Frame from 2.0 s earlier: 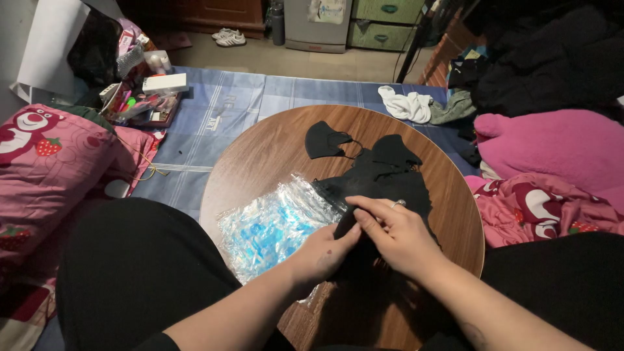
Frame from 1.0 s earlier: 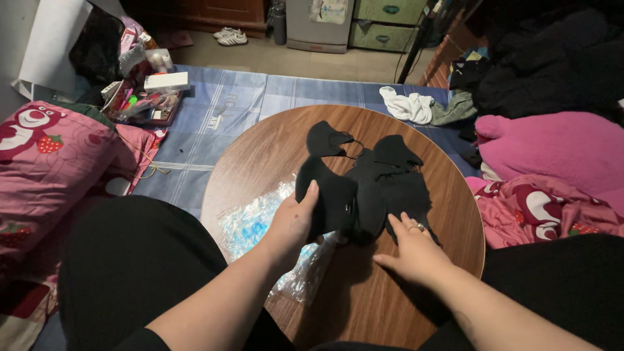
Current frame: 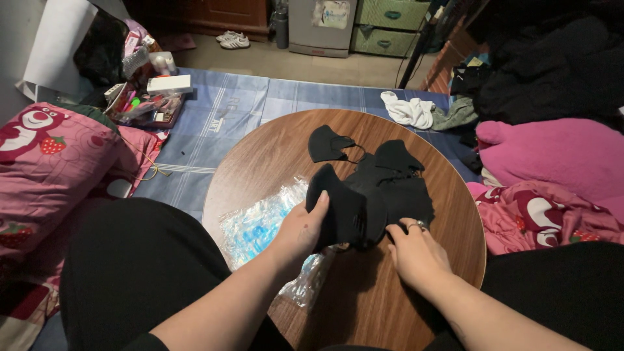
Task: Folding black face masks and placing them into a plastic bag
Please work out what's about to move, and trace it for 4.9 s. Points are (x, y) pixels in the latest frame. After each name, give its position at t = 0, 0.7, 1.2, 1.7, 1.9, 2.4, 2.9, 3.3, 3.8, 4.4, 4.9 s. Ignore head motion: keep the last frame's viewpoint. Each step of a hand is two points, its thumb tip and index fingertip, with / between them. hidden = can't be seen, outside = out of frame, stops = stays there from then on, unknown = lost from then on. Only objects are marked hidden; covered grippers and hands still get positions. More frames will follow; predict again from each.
stack of black face masks: (335, 207) (334, 208) (332, 208) (325, 203) (329, 211) (348, 224) (351, 233) (350, 225) (323, 200) stops
black face mask: (406, 201) (403, 200) (415, 200) (356, 212) (355, 213) (354, 217) hidden hidden hidden hidden hidden
left hand: (328, 188)/(335, 211) (329, 187)/(335, 212) (323, 188)/(329, 211) (338, 192)/(352, 222) (326, 185)/(355, 220) (349, 212)/(361, 223) (355, 220)/(363, 231) (371, 216)/(362, 238) (317, 187)/(320, 212) (309, 184)/(313, 208) (312, 187)/(316, 211)
right hand: (392, 247)/(390, 231) (417, 214)/(422, 205) (444, 189)/(446, 192) (372, 203)/(386, 190) (362, 212)/(384, 192) (363, 223)/(379, 194) (365, 221)/(367, 203) (364, 223)/(366, 199) (392, 215)/(403, 210) (388, 221)/(392, 217) (384, 223)/(390, 216)

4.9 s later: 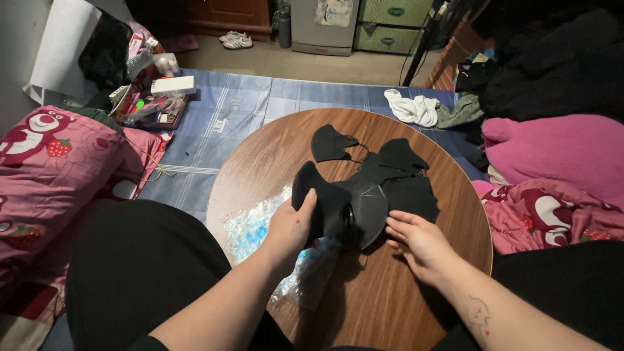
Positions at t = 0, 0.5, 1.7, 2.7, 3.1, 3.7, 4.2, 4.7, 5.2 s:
stack of black face masks: (322, 202) (323, 202) (327, 207) (325, 205) (328, 218) (339, 228) (348, 229) (355, 231) (352, 226)
black face mask: (370, 212) (368, 206) (371, 202) (394, 193) (342, 203) (356, 213) (358, 225) (358, 229) hidden
left hand: (314, 187)/(318, 211) (315, 187)/(320, 211) (320, 191)/(323, 211) (323, 191)/(327, 209) (349, 198)/(352, 223) (354, 206)/(355, 233) (327, 182)/(358, 215) (350, 211)/(365, 236) (358, 207)/(356, 236)
right hand: (387, 222)/(393, 215) (376, 224)/(385, 202) (377, 232)/(384, 204) (423, 192)/(424, 197) (340, 241)/(347, 239) (360, 210)/(371, 194) (369, 205)/(371, 198) (370, 211)/(368, 201) (364, 216)/(363, 201)

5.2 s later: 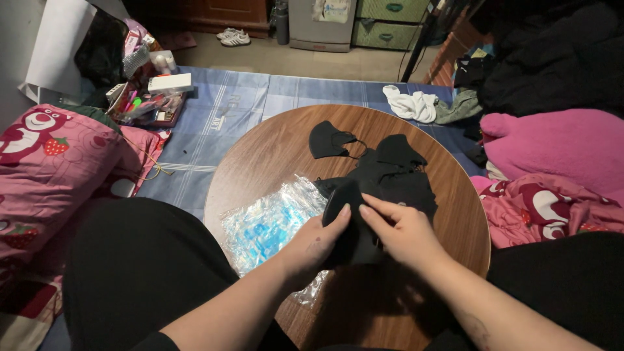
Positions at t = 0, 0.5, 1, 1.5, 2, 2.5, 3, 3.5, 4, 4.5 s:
stack of black face masks: (351, 224) (336, 204) (312, 192) (311, 194) (311, 194) (313, 196) (315, 197) (326, 207) (343, 217) (350, 220)
black face mask: hidden hidden (365, 211) (365, 211) (365, 211) (365, 210) (371, 191) (344, 200) (349, 213) (353, 218)
left hand: (357, 205)/(355, 234) (332, 184)/(332, 212) (295, 174)/(305, 200) (298, 179)/(307, 205) (299, 177)/(307, 203) (302, 178)/(309, 205) (304, 178)/(313, 203) (333, 189)/(342, 220) (357, 201)/(351, 227) (355, 203)/(356, 229)
right hand: (363, 214)/(362, 199) (373, 214)/(376, 203) (384, 225)/(390, 215) (386, 230)/(395, 213) (384, 234)/(393, 215) (386, 228)/(390, 211) (373, 220)/(375, 207) (351, 237)/(340, 224) (364, 222)/(367, 199) (365, 219)/(375, 203)

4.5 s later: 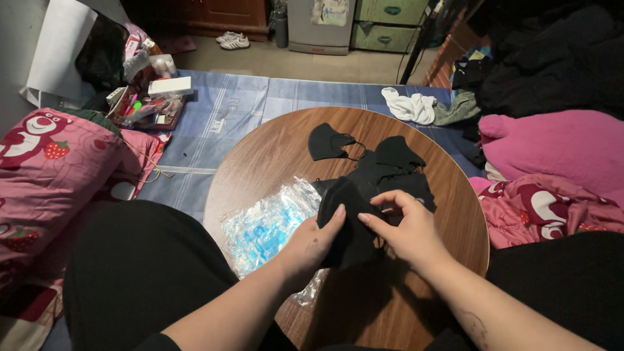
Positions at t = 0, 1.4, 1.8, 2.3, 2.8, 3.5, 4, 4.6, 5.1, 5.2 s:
left hand: (353, 205)/(354, 231) (358, 222)/(361, 247) (358, 219)/(364, 249) (352, 212)/(363, 240) (354, 213)/(361, 234) (366, 249)/(358, 238) (359, 203)/(351, 232) (329, 187)/(342, 219) (321, 188)/(339, 212) (326, 187)/(341, 214)
right hand: (364, 221)/(373, 205) (367, 215)/(379, 220) (366, 216)/(380, 217) (371, 211)/(378, 211) (377, 213)/(383, 208) (352, 206)/(358, 197) (374, 229)/(374, 205) (374, 232)/(369, 205) (417, 176)/(397, 178) (405, 184)/(391, 197)

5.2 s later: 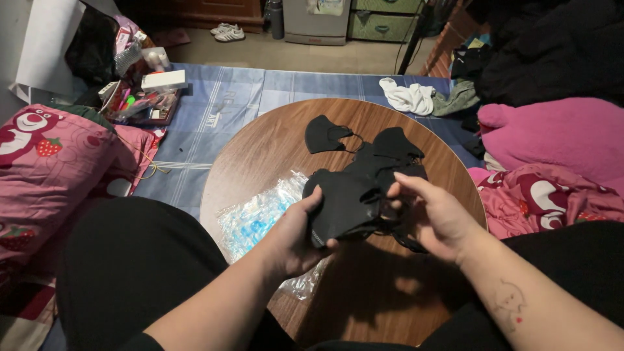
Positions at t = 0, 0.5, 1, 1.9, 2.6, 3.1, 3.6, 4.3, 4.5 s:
stack of black face masks: (345, 205) (349, 221) (352, 222) (336, 218) (338, 223) (341, 216) (325, 213) (346, 218) (337, 219)
black face mask: hidden hidden hidden (364, 196) (389, 189) (462, 149) (345, 195) (396, 171) (356, 216)
left hand: (321, 179)/(337, 206) (353, 201)/(352, 226) (371, 226)/(357, 241) (343, 209)/(335, 232) (349, 214)/(338, 235) (332, 206)/(338, 224) (340, 188)/(343, 217) (348, 199)/(348, 225) (354, 202)/(354, 226)
right hand: (402, 175)/(388, 188) (358, 215)/(359, 194) (356, 209)/(351, 180) (379, 209)/(386, 201) (408, 196)/(415, 194) (493, 153)/(499, 161) (349, 209)/(344, 201) (407, 157)/(404, 158) (363, 202)/(370, 192)

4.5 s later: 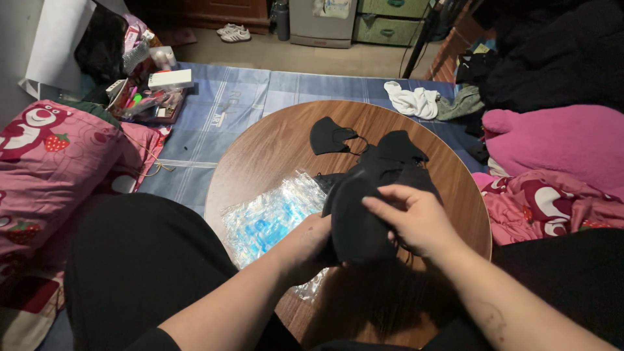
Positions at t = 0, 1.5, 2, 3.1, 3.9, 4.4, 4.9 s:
stack of black face masks: (341, 220) (366, 230) (344, 205) (373, 215) (343, 251) (314, 269) (344, 220)
clear plastic bag with blue print: (275, 228) (275, 228) (275, 228) (296, 232) (298, 219) (314, 213) (329, 203)
left hand: (358, 204)/(358, 228) (373, 221)/(361, 247) (339, 190)/(333, 223) (275, 232)/(254, 219) (281, 203)/(265, 217) (285, 204)/(292, 211) (297, 234)/(293, 230)
right hand: (367, 204)/(374, 195) (370, 208)/(367, 183) (381, 218)/(381, 194) (385, 210)/(384, 207) (359, 245)/(362, 237) (318, 264)/(331, 256) (353, 220)/(359, 214)

